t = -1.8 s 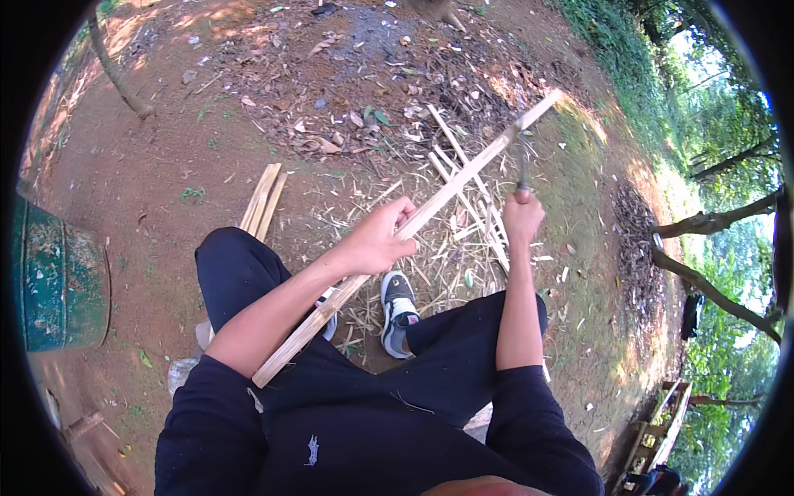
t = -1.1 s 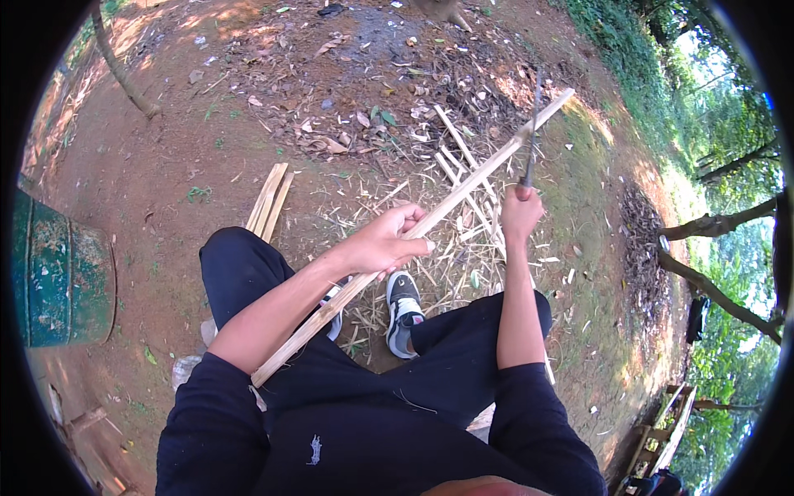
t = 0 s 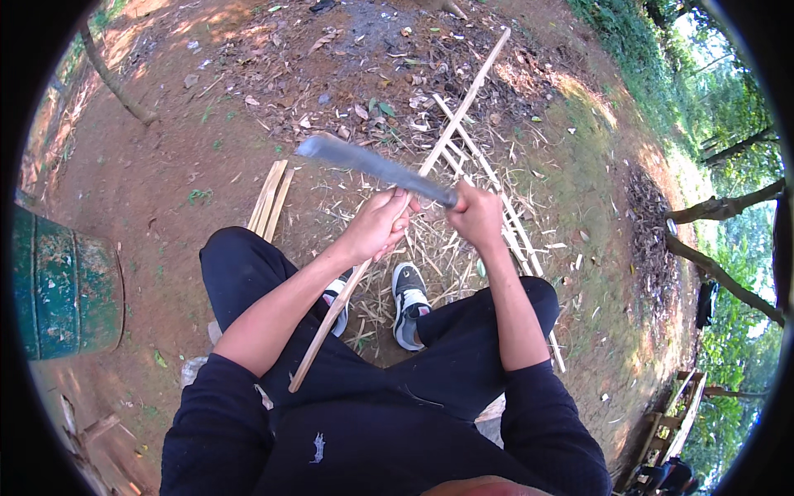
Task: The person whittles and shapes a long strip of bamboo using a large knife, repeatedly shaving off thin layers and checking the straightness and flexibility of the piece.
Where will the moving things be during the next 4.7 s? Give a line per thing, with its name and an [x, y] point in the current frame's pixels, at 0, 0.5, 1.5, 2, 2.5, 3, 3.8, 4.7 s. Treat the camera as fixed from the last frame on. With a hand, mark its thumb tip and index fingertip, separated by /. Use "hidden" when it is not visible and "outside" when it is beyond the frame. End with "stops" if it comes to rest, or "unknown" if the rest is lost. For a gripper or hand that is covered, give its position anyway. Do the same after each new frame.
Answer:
large knife with reddish wooden handle: [391, 172] [398, 184] [419, 158] [525, 191] [489, 129] [366, 183] [416, 147] [430, 133]
long pale bamboo strip: [404, 198] [407, 204] [401, 218] [415, 217] [405, 200] [402, 204] [411, 200] [410, 198]
left hand: [401, 190]/[416, 214] [411, 189]/[423, 213] [408, 197]/[418, 219] [421, 201]/[429, 226] [420, 200]/[415, 193] [416, 217]/[419, 206] [418, 208]/[423, 193] [421, 202]/[427, 183]
right hand: [457, 194]/[459, 200] [464, 193]/[468, 196] [479, 190]/[484, 194] [512, 185]/[522, 195] [483, 182]/[486, 192] [438, 202]/[443, 204] [471, 183]/[475, 188] [479, 181]/[482, 185]

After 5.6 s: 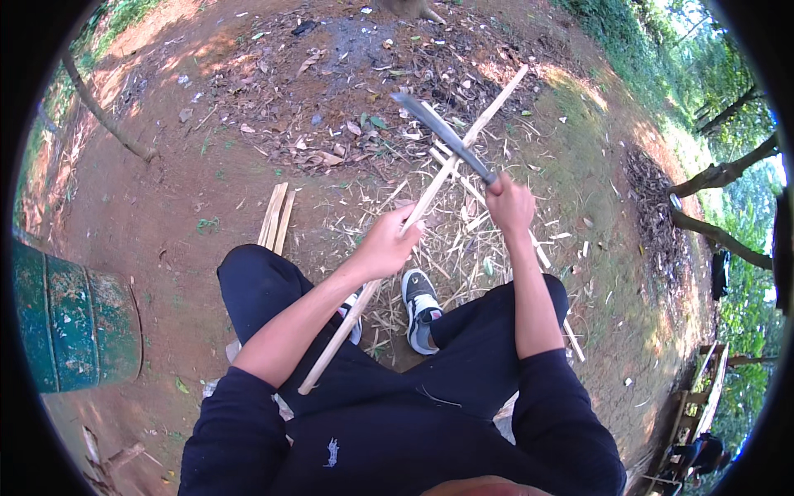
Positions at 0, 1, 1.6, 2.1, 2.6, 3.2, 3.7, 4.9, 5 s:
large knife with reddish wooden handle: [454, 143] [523, 188] [570, 177] [581, 190] [553, 154] [554, 157] [374, 147] [368, 180] [400, 149]
long pale bamboo strip: [409, 222] [417, 213] [474, 227] [490, 234] [443, 219] [389, 206] [385, 195] [395, 190] [403, 193]
left hand: [421, 226]/[428, 214] [424, 224]/[430, 220] [445, 252]/[450, 251] [458, 260]/[463, 258] [424, 251]/[429, 247] [388, 206]/[404, 213] [389, 188]/[401, 193] [394, 217]/[404, 202] [401, 214]/[413, 201]
right hand: [496, 184]/[500, 190] [507, 182]/[516, 195] [538, 174]/[534, 187] [555, 187]/[547, 202] [516, 159]/[508, 166] [530, 154]/[528, 175] [430, 193]/[442, 198] [444, 193]/[449, 195] [464, 178]/[467, 186]

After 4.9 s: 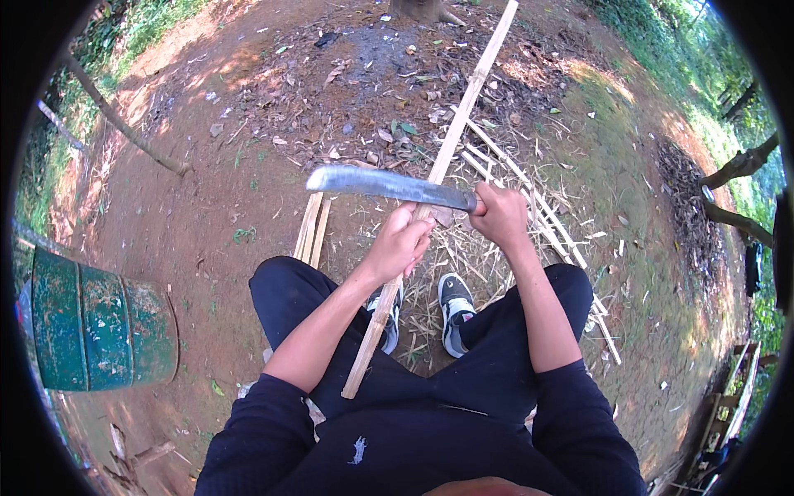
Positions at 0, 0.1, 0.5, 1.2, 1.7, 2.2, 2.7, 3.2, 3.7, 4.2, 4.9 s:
large knife with reddish wooden handle: [403, 187] [433, 156] [422, 187] [554, 178] [535, 170] [521, 167] [473, 149] [522, 127] [466, 131] [488, 124] [434, 146]
long pale bamboo strip: [429, 196] [437, 198] [426, 211] [424, 202] [413, 215] [380, 208] [402, 222] [354, 202] [331, 172] [343, 183] [375, 193]
left hand: [430, 222]/[439, 207] [436, 219]/[447, 206] [427, 206]/[445, 209] [420, 199]/[440, 205] [423, 199]/[426, 189] [385, 168]/[399, 174] [383, 174]/[393, 167] [306, 158]/[329, 176] [332, 159]/[358, 154] [382, 166]/[392, 159] [408, 176]/[419, 187]
right hand: [478, 197]/[484, 198] [497, 182]/[500, 189] [488, 192]/[496, 192] [536, 187]/[539, 192] [516, 189]/[524, 195] [503, 186]/[514, 191] [462, 198]/[476, 219] [516, 179]/[527, 203] [505, 188]/[517, 192] [509, 184]/[523, 196] [470, 201]/[485, 182]

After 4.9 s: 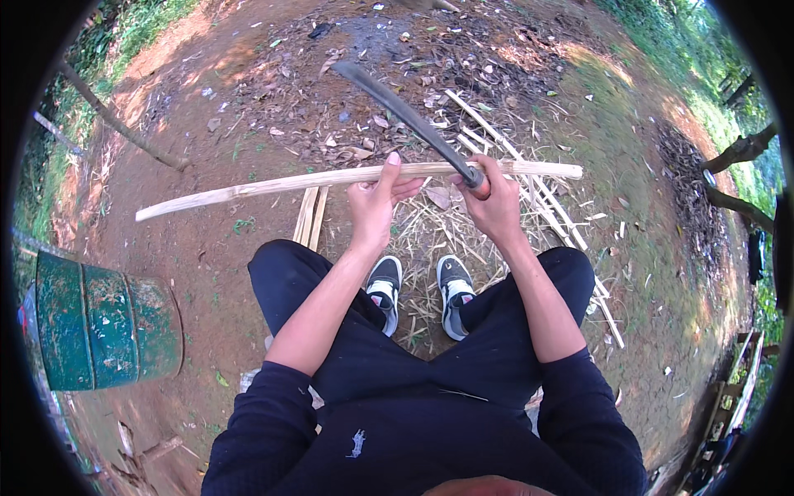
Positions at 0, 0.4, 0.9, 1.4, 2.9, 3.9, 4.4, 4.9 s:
large knife with reddish wooden handle: [419, 126] [439, 125] [456, 117] [418, 149] [509, 119] [456, 113] [433, 136] [418, 161]
long pale bamboo strip: [362, 175] [396, 164] [354, 195] [352, 221] [322, 226] [251, 177] [296, 245] [289, 290]
left hand: [394, 156]/[406, 168] [415, 160]/[400, 156] [409, 172]/[384, 187] [410, 173]/[388, 190] [402, 176]/[380, 189] [270, 123]/[262, 120] [298, 218]/[296, 194] [319, 266]/[313, 245]
right hand: [457, 179]/[473, 159] [477, 176]/[488, 165] [469, 173]/[482, 174] [482, 180]/[490, 183] [525, 167]/[526, 176] [503, 163]/[509, 168] [487, 169]/[492, 172] [476, 178]/[483, 183]

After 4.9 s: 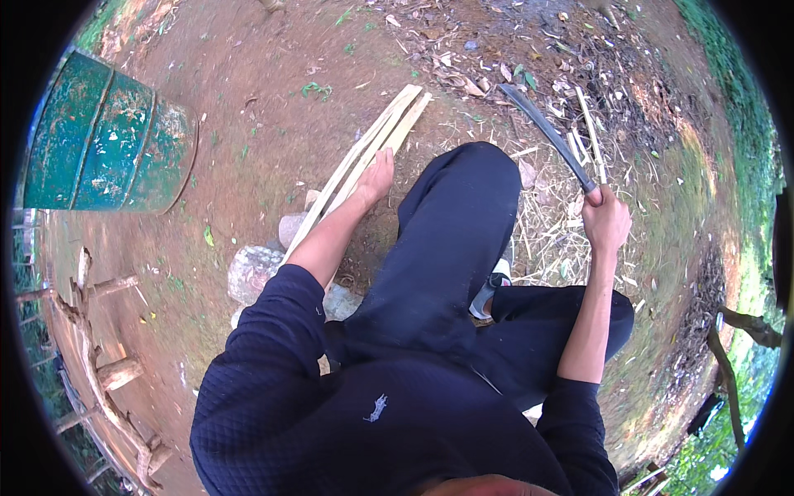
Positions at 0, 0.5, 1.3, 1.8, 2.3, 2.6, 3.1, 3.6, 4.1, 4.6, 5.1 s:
large knife with reddish wooden handle: [557, 141] [544, 146] [524, 137] [467, 104] [385, 136] [394, 125] [410, 114] [403, 114] [403, 118] [401, 120] [404, 125]
long pale bamboo strip: [337, 177] [333, 190] [324, 201] [316, 214] [316, 214] [316, 214] [318, 211] [318, 210] [313, 205] stops
left hand: [383, 170]/[388, 146] [381, 179]/[382, 170] [370, 195]/[360, 167] [367, 198]/[365, 167] [366, 201]/[370, 169] [365, 199]/[368, 170] [371, 197]/[368, 169] [350, 189]/[341, 195] [338, 179]/[338, 187] [335, 172]/[340, 183] [333, 173]/[337, 182]
right hand: [596, 193]/[599, 202] [584, 192]/[588, 199] [569, 184]/[575, 194] [526, 135]/[532, 139] [449, 143]/[456, 140] [460, 141]/[468, 137] [467, 135]/[479, 137] [466, 136]/[476, 137] [462, 136]/[474, 137] stops

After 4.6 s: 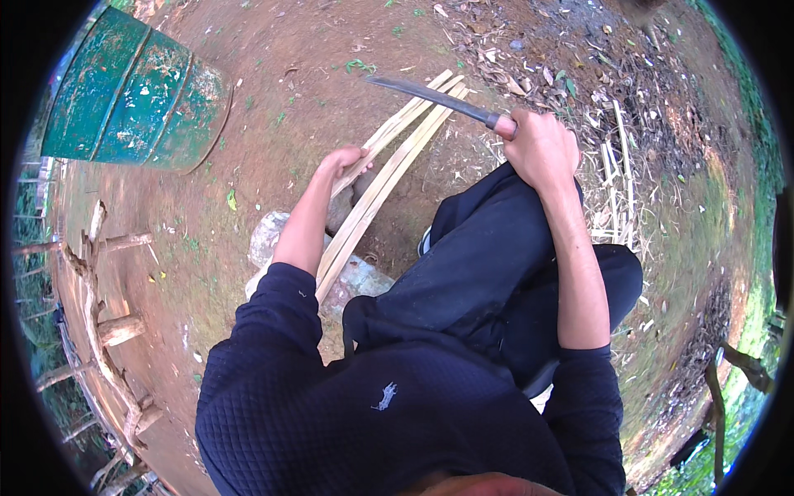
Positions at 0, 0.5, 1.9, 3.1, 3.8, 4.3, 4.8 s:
large knife with reddish wooden handle: [454, 104] [458, 109] [452, 114] [564, 104] [683, 264] [630, 254] [633, 269]
long pale bamboo strip: [345, 174] [345, 176] [348, 182] [539, 132] stops
left hand: [370, 150]/[374, 161] [369, 150]/[372, 160] [377, 172]/[373, 164] [413, 474]/outside [568, 484]/outside [670, 343]/[675, 321] [577, 258]/[575, 239]
right hand: [511, 129]/[521, 131] [510, 132]/[520, 133] [507, 136]/[521, 139] [543, 121]/[553, 132] [644, 267]/[632, 277] [563, 266]/[561, 275] [612, 295]/[620, 298]

